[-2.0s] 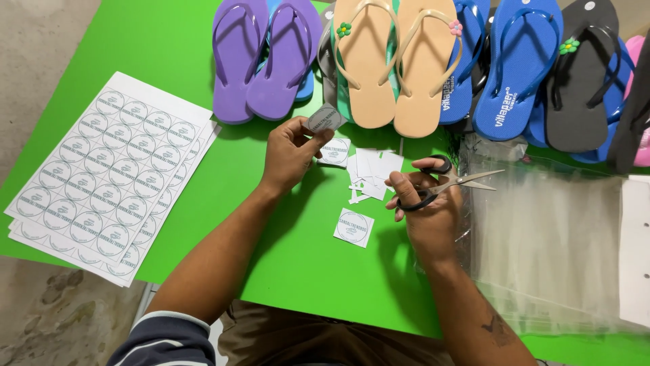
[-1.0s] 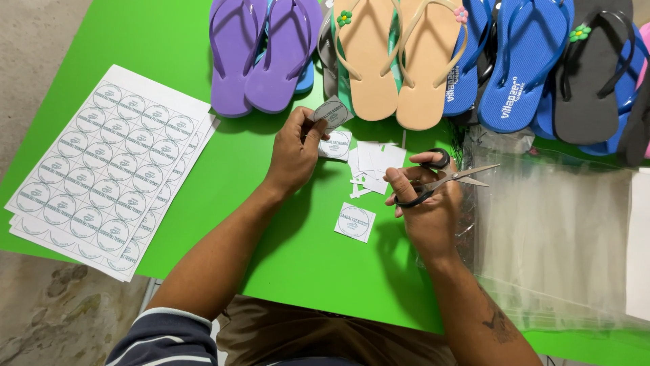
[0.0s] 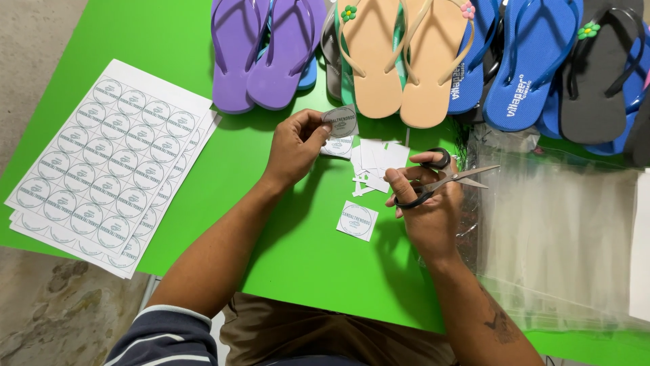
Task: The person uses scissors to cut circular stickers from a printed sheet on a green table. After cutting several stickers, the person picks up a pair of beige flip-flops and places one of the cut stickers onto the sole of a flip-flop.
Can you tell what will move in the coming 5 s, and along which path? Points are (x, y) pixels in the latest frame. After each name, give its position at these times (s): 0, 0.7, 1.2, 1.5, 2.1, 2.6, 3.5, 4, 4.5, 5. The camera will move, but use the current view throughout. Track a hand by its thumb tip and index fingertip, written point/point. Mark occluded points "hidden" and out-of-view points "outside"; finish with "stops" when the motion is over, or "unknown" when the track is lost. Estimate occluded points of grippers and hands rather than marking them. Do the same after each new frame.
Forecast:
black-handled scissors: (443, 181) (434, 181) (429, 181) (432, 180) (428, 178) (440, 170) (439, 173) (439, 173) (381, 181) (368, 190)
trimmed logo sticker: (340, 122) (341, 135) (339, 139) (323, 132) stops
square-cut logo sticker: (356, 221) (356, 221) (356, 221) (357, 220) (355, 222) (374, 172) (374, 165) (370, 161) (346, 134) (353, 144)
left hand: (331, 128)/(334, 125) (333, 136)/(326, 111) (331, 140)/(322, 113) (360, 221)/(354, 182) (351, 228)/(357, 205) (370, 157)/(364, 139) (375, 171)/(368, 176) (372, 167)/(364, 172) (349, 138)/(345, 149) (356, 144)/(350, 156)
right hand: (390, 171)/(414, 162) (384, 173)/(406, 162) (380, 176)/(403, 162) (380, 172)/(405, 161) (378, 172)/(403, 162) (389, 170)/(412, 156) (388, 169)/(413, 156) (384, 172)/(411, 155) (378, 184)/(358, 215) (357, 199)/(352, 224)

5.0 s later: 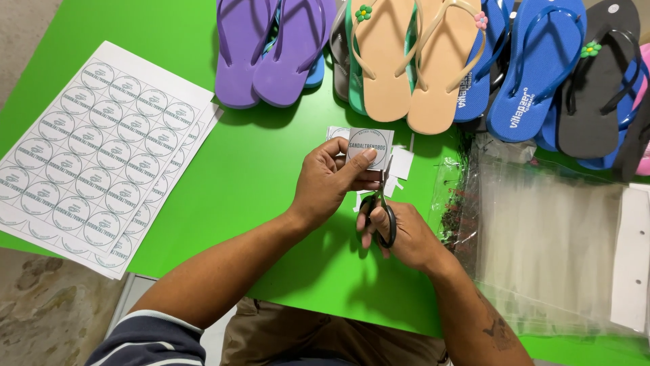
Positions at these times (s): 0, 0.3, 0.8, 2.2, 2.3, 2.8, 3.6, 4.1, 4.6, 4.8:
square-cut logo sticker: (370, 148) (370, 149) (370, 150) (370, 149) (370, 149) (369, 148) (368, 148) (358, 153) (366, 163) (366, 163)
right hand: (371, 205)/(361, 229) (371, 203)/(363, 232) (371, 201)/(367, 232) (368, 199)/(365, 234) (368, 199)/(364, 234) (366, 199)/(364, 234) (364, 200)/(369, 235) (357, 206)/(368, 238) (365, 203)/(366, 233) (366, 203)/(366, 232)

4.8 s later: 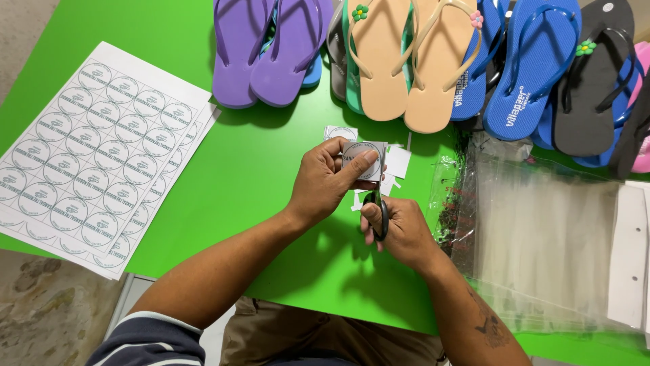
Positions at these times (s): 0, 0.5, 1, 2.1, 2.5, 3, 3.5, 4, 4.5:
black-handled scissors: (378, 193) (377, 191) (377, 190) (380, 191) (381, 191) (380, 189) (379, 189) (380, 186) (395, 180)
square-cut logo sticker: (363, 162) (362, 161) (360, 160) (362, 169) (363, 168) (362, 168) (361, 167) (360, 165) (337, 135)
left hand: (372, 153)/(366, 161) (372, 152)/(365, 160) (370, 151)/(363, 158) (372, 155)/(366, 160) (374, 154)/(368, 159) (376, 154)/(371, 159) (376, 153)/(371, 157) (374, 151)/(372, 155) (338, 121)/(344, 123)
right hand: (363, 201)/(364, 231) (361, 201)/(365, 233) (358, 201)/(364, 232) (362, 201)/(365, 229) (362, 200)/(365, 228) (361, 199)/(366, 229) (359, 198)/(366, 230) (362, 193)/(370, 231) (381, 179)/(373, 216)

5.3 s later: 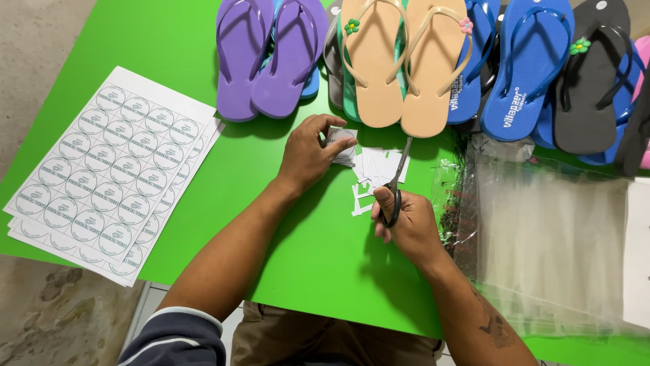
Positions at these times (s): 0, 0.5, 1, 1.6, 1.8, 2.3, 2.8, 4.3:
black-handled scissors: (395, 183) (377, 193) (407, 188) (408, 174) (408, 173) (422, 168) stops
stack of cut stickers: (343, 150) (339, 146) (341, 146) (335, 146) (336, 142) (333, 136) (338, 139) (335, 154)
left hand: (355, 138)/(344, 124) (352, 166)/(350, 129) (351, 158)/(342, 123) (345, 164)/(343, 128) (344, 159)/(346, 134) (325, 145)/(318, 125) (338, 156)/(320, 128) (326, 157)/(328, 145)
right hand: (375, 186)/(371, 219) (356, 201)/(375, 226) (386, 200)/(418, 220) (385, 186)/(406, 167) (389, 183)/(407, 164) (373, 175)/(380, 143) (352, 156)/(365, 132) (345, 160)/(344, 140)

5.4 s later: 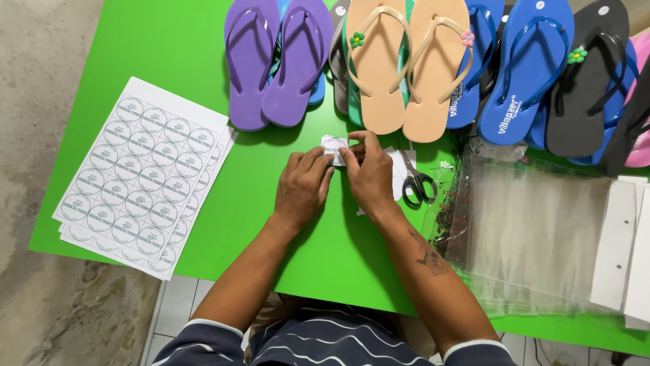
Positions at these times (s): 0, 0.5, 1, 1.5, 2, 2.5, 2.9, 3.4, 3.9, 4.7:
left hand: (332, 168)/(331, 156) (333, 168)/(329, 153) (346, 209)/(347, 189) (407, 207)/(390, 159) (409, 249)/(395, 202) (403, 235)/(394, 196) (385, 230)/(377, 191) (379, 226)/(378, 183) (388, 228)/(383, 189) (370, 218)/(372, 177)
right hand: (342, 149)/(350, 138) (341, 197)/(365, 164) (349, 250)/(365, 205) (378, 258)/(392, 223) (366, 280)/(395, 222) (362, 243)/(400, 194) (366, 228)/(374, 195) (351, 268)/(382, 192) (372, 225)/(381, 184) (347, 260)/(376, 187)

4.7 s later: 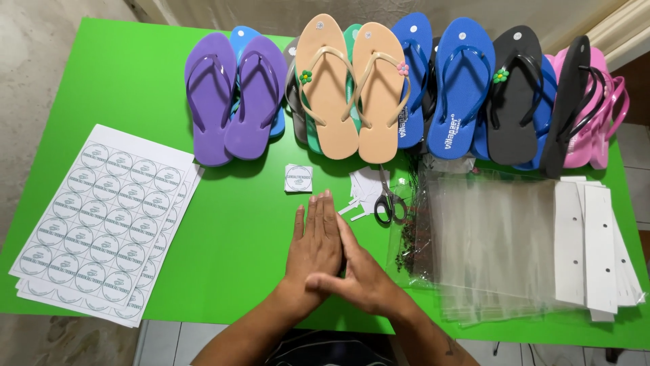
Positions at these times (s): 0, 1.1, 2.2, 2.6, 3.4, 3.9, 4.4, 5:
stack of cut stickers: (298, 179) (298, 179) (299, 184) (300, 169) (289, 158) (289, 158) (289, 158) hidden
beige flip-flop with green flower: (326, 88) (328, 83) (295, 266) (295, 266) (284, 249) (286, 246) (286, 232) (317, 253)
beige flip-flop with pink flower: (379, 94) (381, 96) (348, 274) (350, 276) (348, 244) (344, 240) (350, 239) (311, 227)
left hand: (335, 239)/(331, 200) (367, 92)/(352, 100) (290, 188)/(301, 174) (286, 182)/(303, 173) (279, 226)/(264, 228) (285, 223)/(249, 193) (276, 175)/(275, 169) (277, 165)/(295, 179)
right hand: (306, 283)/(333, 208) (358, 273)/(356, 268) (356, 257)/(371, 230) (359, 259)/(374, 234) (367, 221)/(373, 199) (349, 230)/(367, 204) (365, 221)/(384, 196) (317, 248)/(323, 219)

